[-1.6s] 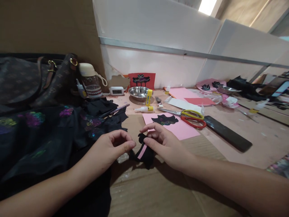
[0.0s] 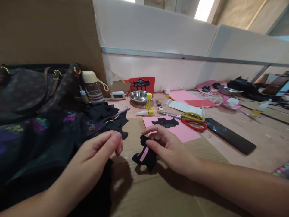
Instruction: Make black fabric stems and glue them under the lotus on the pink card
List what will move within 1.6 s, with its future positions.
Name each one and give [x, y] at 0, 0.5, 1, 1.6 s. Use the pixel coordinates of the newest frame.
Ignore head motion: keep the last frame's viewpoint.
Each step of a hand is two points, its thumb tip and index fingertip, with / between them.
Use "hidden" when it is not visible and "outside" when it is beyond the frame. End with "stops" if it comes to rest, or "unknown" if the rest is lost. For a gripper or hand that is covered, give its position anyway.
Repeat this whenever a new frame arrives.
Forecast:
small black fabric piece with pink paper strip: [145, 154] [146, 160] [138, 148] [126, 136]
scissors with red and yellow handles: [186, 119] [186, 119] [186, 119] [191, 114]
right hand: [144, 142]/[142, 136] [140, 151]/[138, 141] [179, 119]/[174, 117] [191, 118]/[187, 109]

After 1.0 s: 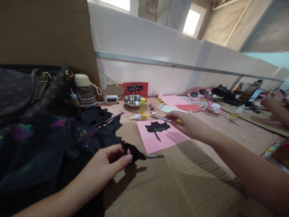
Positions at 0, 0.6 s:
small black fabric piece with pink paper strip: [132, 151] [120, 140]
scissors with red and yellow handles: [174, 121] [181, 117]
left hand: [136, 154]/[131, 159] [127, 139]/[125, 141]
right hand: [170, 122]/[165, 120] [181, 121]/[178, 112]

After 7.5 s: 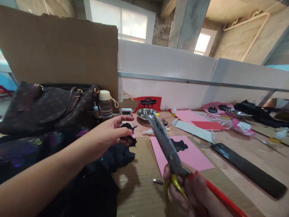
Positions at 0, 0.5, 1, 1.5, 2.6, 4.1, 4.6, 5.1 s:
small black fabric piece with pink paper strip: [129, 133] [143, 113] [162, 141] [164, 136] [150, 130] [134, 109] [138, 112] [137, 113]
scissors with red and yellow handles: [178, 169] [191, 128] [181, 140] [181, 136] [178, 139] hidden hidden hidden
left hand: [137, 132]/[135, 120] [153, 112]/[144, 98] [166, 144]/[163, 129] [166, 142]/[163, 145] [155, 128]/[150, 136] [141, 110]/[137, 112] [145, 113]/[136, 116] [144, 114]/[136, 117]
right hand: [182, 173]/[162, 173] [176, 127]/[168, 128] [165, 144]/[159, 134] [164, 136]/[163, 131] [164, 140]/[164, 134] unknown

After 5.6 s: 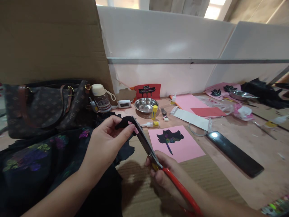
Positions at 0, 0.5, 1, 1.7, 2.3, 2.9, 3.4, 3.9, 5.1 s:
small black fabric piece with pink paper strip: [129, 124] [132, 121] [131, 124] [134, 125] [134, 125] [134, 126] [132, 126] [133, 126] [137, 129]
left hand: [137, 124]/[130, 127] [139, 125]/[136, 123] [139, 126]/[137, 130] [141, 128]/[140, 130] [141, 128]/[140, 130] [140, 128]/[140, 129] [140, 128]/[137, 132] [140, 128]/[137, 133] [144, 132]/[143, 134]

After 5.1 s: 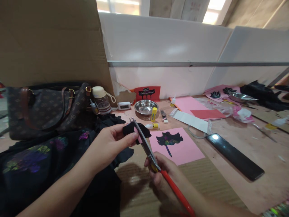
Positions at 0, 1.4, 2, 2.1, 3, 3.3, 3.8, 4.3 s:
small black fabric piece with pink paper strip: [136, 131] [135, 133] [133, 133] [133, 133] [128, 134] [125, 133] [126, 140] [152, 162]
scissors with red and yellow handles: [158, 168] [157, 169] [157, 171] [157, 171] [157, 169] [157, 169] [170, 160] [165, 154]
left hand: [142, 134]/[142, 136] [141, 138]/[139, 142] [140, 140]/[137, 144] [139, 139]/[136, 144] [137, 141]/[134, 145] [132, 136]/[128, 143] [133, 148]/[132, 150] [151, 165]/[152, 168]

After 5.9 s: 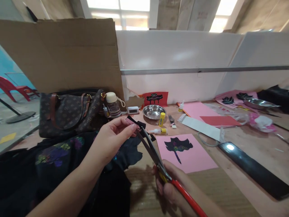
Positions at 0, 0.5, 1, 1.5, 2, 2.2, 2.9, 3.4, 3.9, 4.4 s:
small black fabric piece with pink paper strip: [138, 126] [146, 132] [148, 133] [144, 129] [143, 129] [143, 129] [139, 126] [137, 126] [137, 126] [139, 128]
left hand: [141, 126]/[133, 129] [149, 133]/[143, 140] [149, 132]/[145, 136] [146, 129]/[143, 133] [149, 130]/[144, 133] [149, 129]/[144, 134] [144, 126]/[140, 131] [145, 127]/[141, 132] [144, 127]/[140, 132] [144, 129]/[140, 133]
right hand: [164, 186]/[153, 179] [162, 184]/[155, 172] [165, 182]/[158, 172] [163, 179]/[157, 172] [162, 181]/[157, 171] [161, 179]/[157, 171] [162, 181]/[156, 171] [160, 181]/[156, 171] [159, 179]/[157, 170] [163, 179]/[157, 173]

